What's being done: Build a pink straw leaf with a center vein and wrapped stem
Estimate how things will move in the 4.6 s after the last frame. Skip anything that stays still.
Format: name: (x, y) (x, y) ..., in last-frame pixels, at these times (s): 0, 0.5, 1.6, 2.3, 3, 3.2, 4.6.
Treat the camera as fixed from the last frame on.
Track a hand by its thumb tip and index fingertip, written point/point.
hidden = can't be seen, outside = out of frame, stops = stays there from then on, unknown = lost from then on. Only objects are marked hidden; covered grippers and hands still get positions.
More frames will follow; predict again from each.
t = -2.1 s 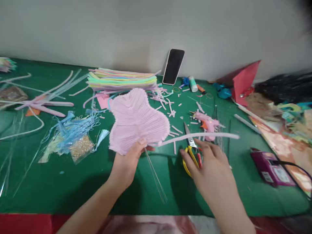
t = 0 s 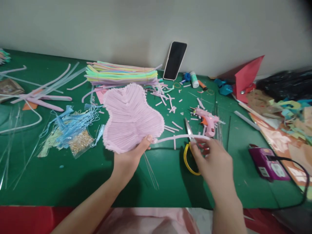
pink hot glue gun: (209, 120) (210, 119) (213, 146) (204, 149) stops
right hand: (192, 142)/(195, 142) (199, 124)/(212, 126) (193, 152)/(211, 149) (195, 156)/(206, 170) (194, 154)/(203, 167) (194, 154)/(204, 168) (191, 154)/(202, 167)

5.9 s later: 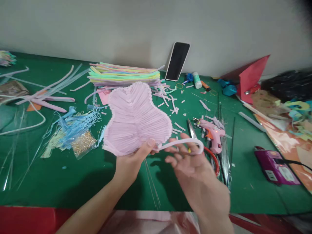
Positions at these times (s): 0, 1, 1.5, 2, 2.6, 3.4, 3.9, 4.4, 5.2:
pink pipe-cleaner leaf: (136, 120) (134, 120) (134, 121) (135, 123) (133, 122) (138, 123) (147, 124) (144, 123) (149, 125)
left hand: (152, 141)/(153, 150) (151, 139)/(150, 140) (152, 140)/(151, 141) (155, 141)/(153, 144) (151, 136)/(146, 143) (156, 139)/(152, 139) (147, 131)/(149, 132) (150, 133)/(147, 133) (156, 138)/(156, 136)
right hand: (188, 158)/(188, 136) (157, 144)/(158, 146) (159, 141)/(157, 148) (159, 141)/(159, 147) (176, 136)/(165, 142) (161, 137)/(160, 143) (167, 138)/(166, 145) (159, 144)/(160, 150) (166, 140)/(166, 153)

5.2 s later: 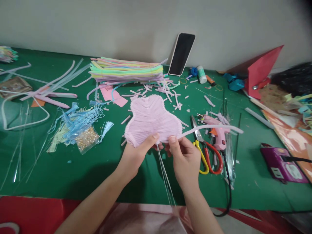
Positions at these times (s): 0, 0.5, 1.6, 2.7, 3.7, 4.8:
pink pipe-cleaner leaf: (152, 121) (167, 118) (139, 114) (134, 120) (128, 122) (139, 118)
left hand: (159, 134)/(159, 131) (141, 121)/(155, 129) unknown
right hand: (170, 136)/(170, 149) (183, 135)/(179, 145) (157, 146)/(167, 133) (169, 153)/(169, 145) (176, 152)/(176, 159) unknown

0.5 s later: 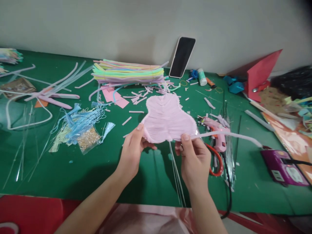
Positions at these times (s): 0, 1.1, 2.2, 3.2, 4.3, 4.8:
pink pipe-cleaner leaf: (168, 120) (141, 116) (136, 121) (130, 123) (140, 119) (144, 121)
red and yellow scissors: (211, 156) (211, 156) (211, 156) (211, 156) hidden (222, 164)
right hand: (183, 136)/(180, 146) (158, 147)/(168, 134) (170, 154)/(170, 146) (176, 153)/(177, 160) unknown

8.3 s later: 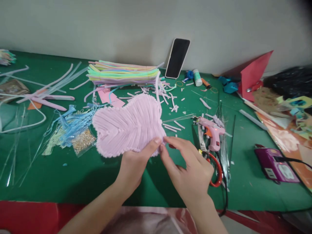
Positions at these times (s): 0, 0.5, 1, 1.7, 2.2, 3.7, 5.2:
pink pipe-cleaner leaf: (131, 127) (136, 127) (136, 126) (141, 125) (142, 126) (144, 128) (141, 125)
left hand: (159, 138)/(155, 142) (161, 142)/(155, 145) (160, 139)/(153, 129) (164, 140)/(156, 124) (163, 142)/(156, 126) (164, 142)/(163, 130) (159, 138)/(156, 125)
right hand: (165, 147)/(165, 142) (170, 140)/(168, 144) (163, 154)/(165, 146) (171, 148)/(168, 153) (172, 150)/(171, 153) (170, 152)/(171, 148) (196, 150)/(201, 155)

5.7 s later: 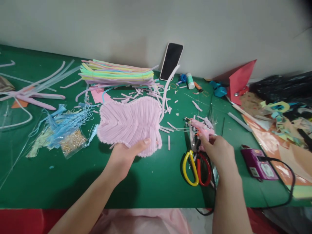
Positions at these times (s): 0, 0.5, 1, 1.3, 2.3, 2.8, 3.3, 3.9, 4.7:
pink pipe-cleaner leaf: (132, 125) (128, 124) (124, 124) (125, 124) (134, 127) (135, 128) (130, 126) stops
pink hot glue gun: (204, 131) (241, 130) (200, 154) (208, 145) (196, 142) (197, 143) (209, 162) (201, 162) (199, 161)
left hand: (150, 138)/(146, 126) (148, 136)/(147, 132) (145, 136)/(140, 133) (148, 137)/(143, 134) (146, 137)/(148, 124) (149, 138)/(153, 136) stops
right hand: (199, 134)/(205, 139) (220, 134)/(233, 140) (186, 158)/(199, 169) (180, 151)/(191, 162) (162, 148)/(178, 152) (163, 149)/(179, 154) (188, 158)/(193, 177) (187, 157)/(188, 156) (188, 158)/(187, 152)

